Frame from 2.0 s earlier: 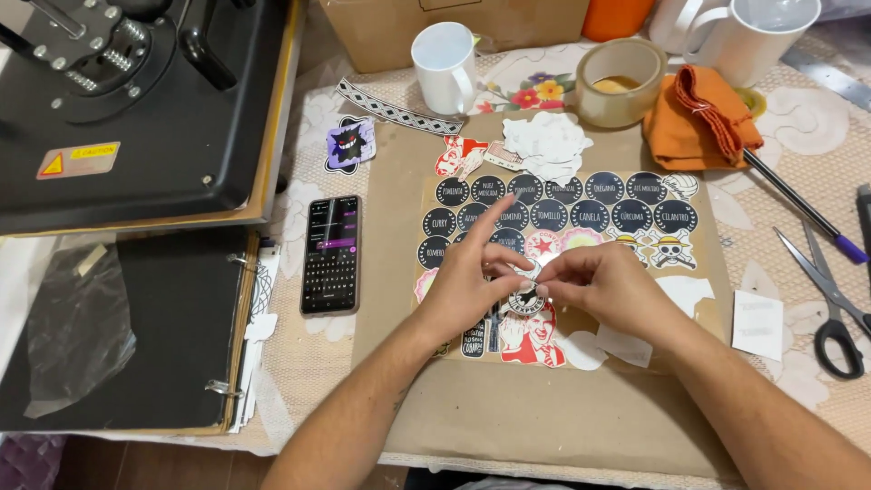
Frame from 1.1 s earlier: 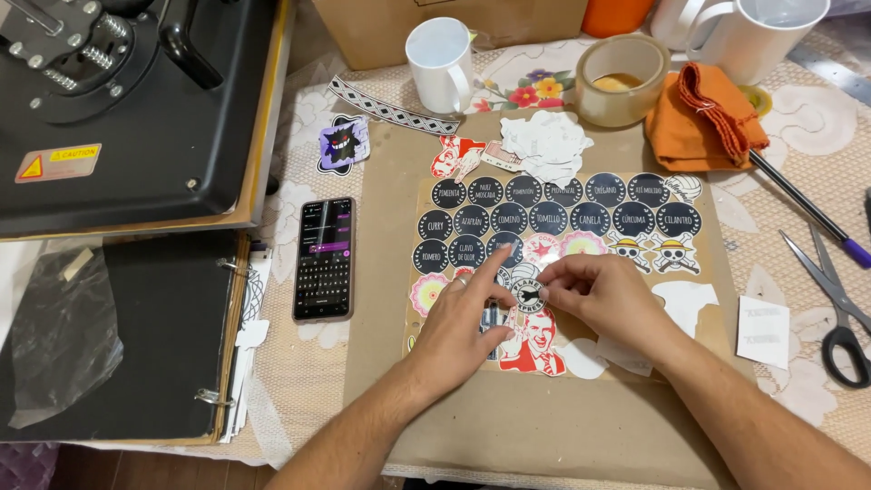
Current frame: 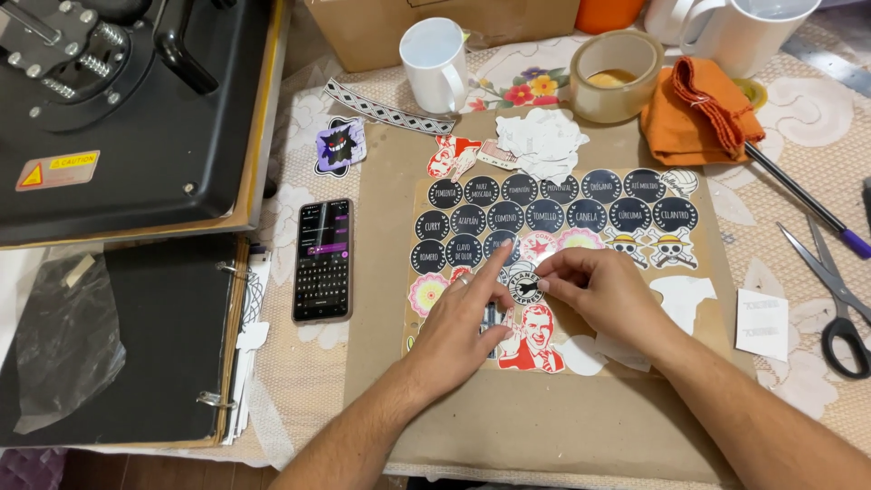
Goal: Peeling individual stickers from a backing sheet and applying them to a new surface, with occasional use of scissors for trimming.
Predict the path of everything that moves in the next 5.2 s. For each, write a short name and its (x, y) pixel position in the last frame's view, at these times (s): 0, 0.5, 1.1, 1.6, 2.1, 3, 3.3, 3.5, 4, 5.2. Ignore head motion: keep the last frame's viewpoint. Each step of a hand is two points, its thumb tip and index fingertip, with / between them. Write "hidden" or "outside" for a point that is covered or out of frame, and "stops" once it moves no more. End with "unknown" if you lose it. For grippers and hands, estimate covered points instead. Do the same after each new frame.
round black-and-white logo sticker: (527, 287) (526, 292) (525, 292) (540, 305) (559, 322) stops
rectangular pink-and-cream sticker: (623, 353) (623, 353) (623, 353) (623, 353) (623, 353) (623, 353) (623, 353) (623, 353) (623, 353) (681, 325)
left hand: (502, 332)/(507, 246) (501, 332)/(508, 246) (507, 333)/(513, 247) (516, 329)/(542, 274) (462, 261)/(465, 254) (556, 376)/(570, 363) (543, 360)/(545, 318) (541, 370)/(546, 347) (537, 371)/(542, 355) (558, 412)/(633, 379)
right hand: (549, 287)/(541, 275) (547, 291)/(540, 284) (546, 301)/(540, 284) (570, 272)/(566, 247) (727, 310)/(740, 284) (608, 388)/(590, 369) (666, 359)/(653, 351) (641, 399)/(648, 371) (654, 383)/(640, 353) (671, 389)/(669, 330)

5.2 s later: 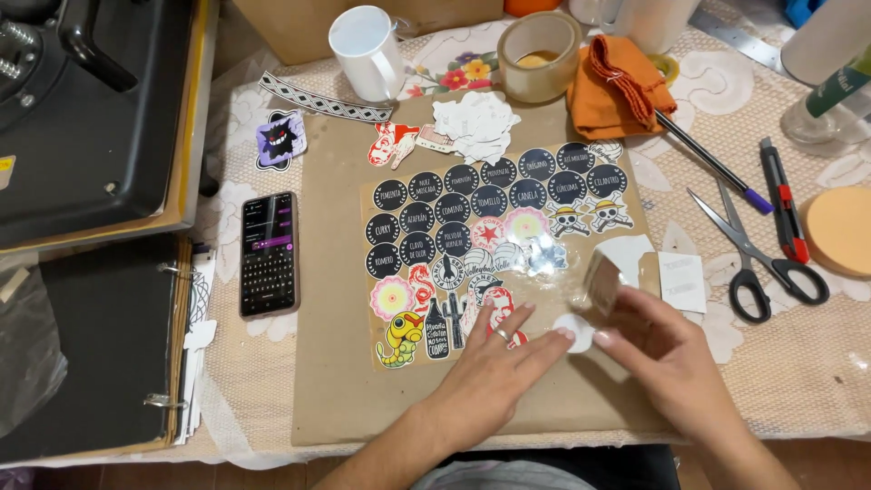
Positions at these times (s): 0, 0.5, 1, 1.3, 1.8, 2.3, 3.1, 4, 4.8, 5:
rectangular pink-and-cream sticker: (603, 282) (602, 287) (601, 292) (588, 328) (571, 325) (557, 251) (549, 259) (562, 260) (551, 259) (551, 259)
glossy sheet covered with stickers: (508, 252) (495, 256) (469, 260) (474, 254) stops
white irregular-shaped sticker: (627, 256) (647, 242) (655, 242) stops
piece of clear tape: hidden hidden hidden hidden hidden hidden hidden hidden (416, 73) (419, 51)
left hand: (503, 376)/(566, 337) (472, 380)/(469, 313) (438, 361)/(440, 319) (561, 346)/(564, 305) (551, 327)/(549, 322) (492, 253)/(496, 224) (505, 275)/(523, 259) (560, 315)/(553, 261) (402, 94)/(390, 91) (413, 74)/(401, 89)
right hand: (599, 342)/(598, 289) (611, 329)/(649, 259) (629, 353)/(606, 303) (627, 379)/(564, 318) (610, 335)/(614, 303) (579, 243)/(579, 253) (567, 253)/(576, 217) (565, 243)/(567, 236) (422, 48)/(427, 41) (425, 39)/(427, 32)

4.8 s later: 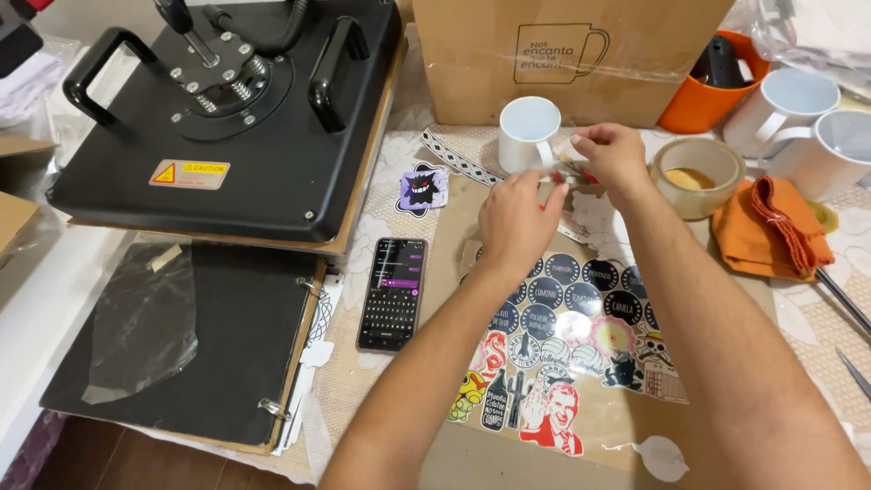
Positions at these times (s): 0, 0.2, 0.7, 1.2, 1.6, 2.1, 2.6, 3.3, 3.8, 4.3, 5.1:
piece of clear tape: (566, 167) (570, 146) (635, 216) (827, 421) (813, 423) (805, 418) (776, 430) (813, 420) (826, 377) (808, 394) (811, 351)
left hand: (560, 190)/(544, 182) (562, 167)/(544, 175) (572, 168)/(541, 178) (798, 413)/(810, 446) (816, 460)/(828, 461) (810, 439)/(810, 448) (732, 434)/(766, 442) (778, 436)/(800, 447) (777, 362)/(802, 351) (800, 414)/(809, 419) (802, 434)/(760, 352)
right hand: (570, 143)/(576, 136) (576, 136)/(579, 130) (645, 99)/(653, 113) (820, 432)/outside (814, 444)/(865, 477) (817, 425)/(854, 460) outside/(839, 366) (846, 429)/(826, 422) (864, 406)/(868, 381) (826, 388)/(824, 386) (830, 369)/(868, 357)

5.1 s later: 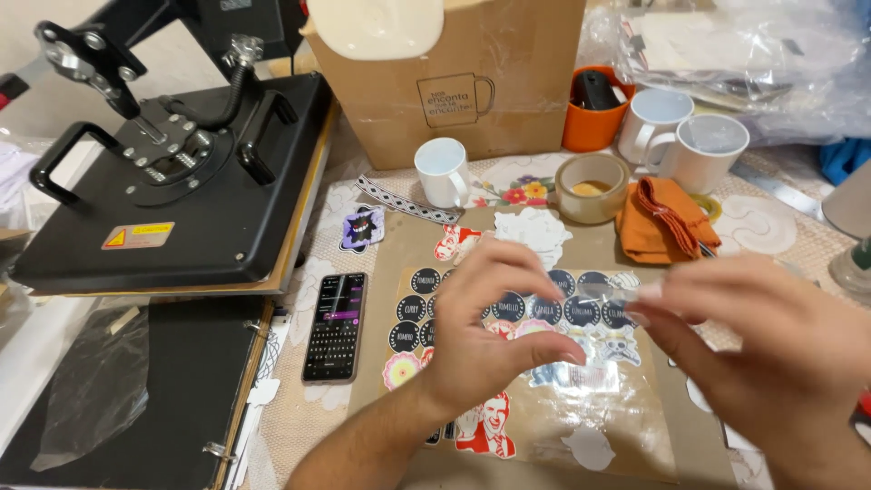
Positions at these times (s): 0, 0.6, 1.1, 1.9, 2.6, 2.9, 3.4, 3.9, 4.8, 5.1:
black-handled scissors: hidden (813, 392) (813, 392) (813, 392) (838, 379) (726, 354) (599, 384) (598, 373) (571, 320) (586, 305)
piece of clear tape: (599, 294) (585, 301) (582, 295) (507, 310) (557, 328) (566, 321) (527, 287) (523, 288) (529, 287) (530, 278)
left hand: (583, 357)/(557, 300) (565, 314)/(569, 298) (564, 310)/(563, 297) (487, 318)/(471, 266) (539, 329)/(527, 279) (548, 331)/(535, 278) (509, 286)/(504, 244) (510, 290)/(503, 244) (512, 290)/(507, 246) (518, 282)/(507, 238)
right hand: (632, 312)/(647, 294) (626, 319)/(592, 319) (604, 309)/(580, 312) outside (826, 391)/(826, 372) (734, 325)/(701, 296) (593, 370)/(609, 391) (584, 358)/(594, 376) (573, 328)/(593, 341) (581, 308)/(592, 314)

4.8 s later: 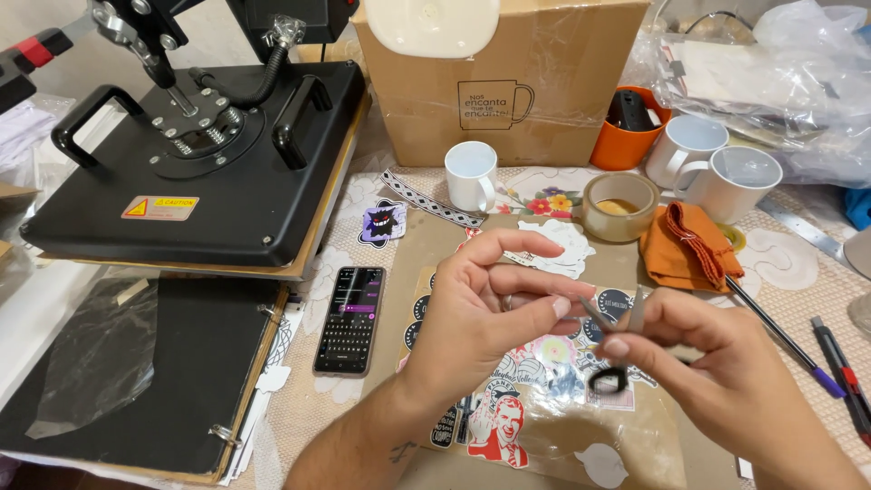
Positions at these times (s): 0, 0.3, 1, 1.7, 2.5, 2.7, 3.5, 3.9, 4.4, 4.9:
black-handled scissors: (626, 340) (643, 327) (648, 344) (670, 344) (650, 334) (661, 340) (662, 350) (675, 321) (648, 330) (658, 344)
piece of clear tape: (578, 302) (582, 294) (584, 298) (628, 297) (605, 299) (610, 303) (603, 295) (621, 270) (598, 280) (588, 281)
left hand: (562, 304)/(558, 259) (569, 297)/(559, 251) (573, 303)/(539, 224) (568, 324)/(524, 187) (595, 299)/(592, 301) (593, 302)/(599, 303) (586, 297)/(595, 297) (611, 311)/(593, 272) (585, 281)/(586, 273) (572, 283)/(581, 279)
right hand: (608, 346)/(626, 361) (619, 327)/(627, 335) (630, 319)/(629, 350) (644, 312)/(648, 328) (620, 317)/(633, 326) (632, 319)/(638, 325) (636, 317)/(621, 331) (660, 285)/(655, 304) (621, 308)/(638, 319) (627, 318)/(621, 330)

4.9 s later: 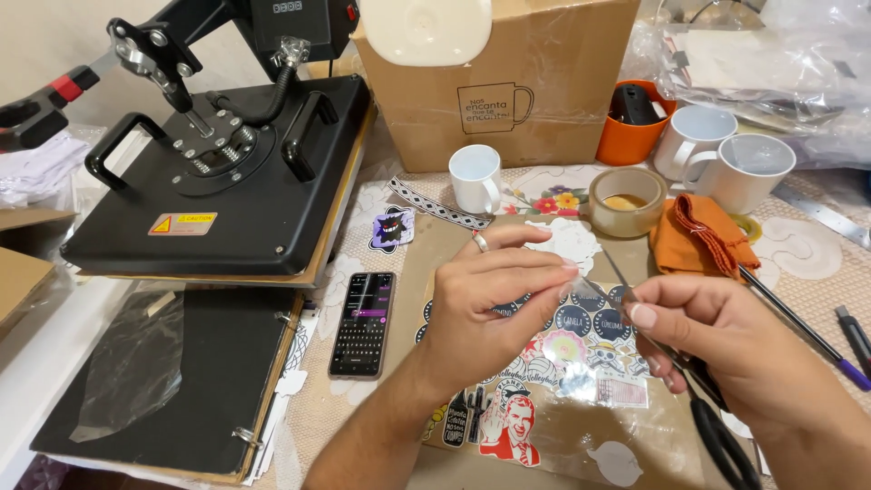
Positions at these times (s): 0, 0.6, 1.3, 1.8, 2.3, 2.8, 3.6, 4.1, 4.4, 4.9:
black-handled scissors: (659, 340) (659, 365) (645, 374) (675, 328) (706, 322) (687, 337) (735, 310) (798, 288) outside outside
piece of clear tape: (581, 279) (582, 308) (587, 320) (595, 327) (601, 334) (595, 331) (636, 307) (623, 296) (642, 356) (658, 368)
left hand: (566, 281)/(574, 277) (567, 303)/(578, 299) (578, 319)/(588, 314) (583, 329)/(596, 322) (587, 332)/(594, 335) (585, 336)/(597, 341) (631, 342)/(632, 311) (608, 320)/(605, 323) (651, 371)/(644, 374) (632, 371)/(637, 396)
right hand: (630, 315)/(625, 328) (610, 319)/(619, 320) (598, 338)/(608, 312) (606, 321)/(620, 337) (616, 336)/(616, 310) (605, 333)/(603, 326) (673, 283)/(657, 281) (762, 238)/(723, 239) (784, 333)/(784, 334) (700, 388)/(680, 354)

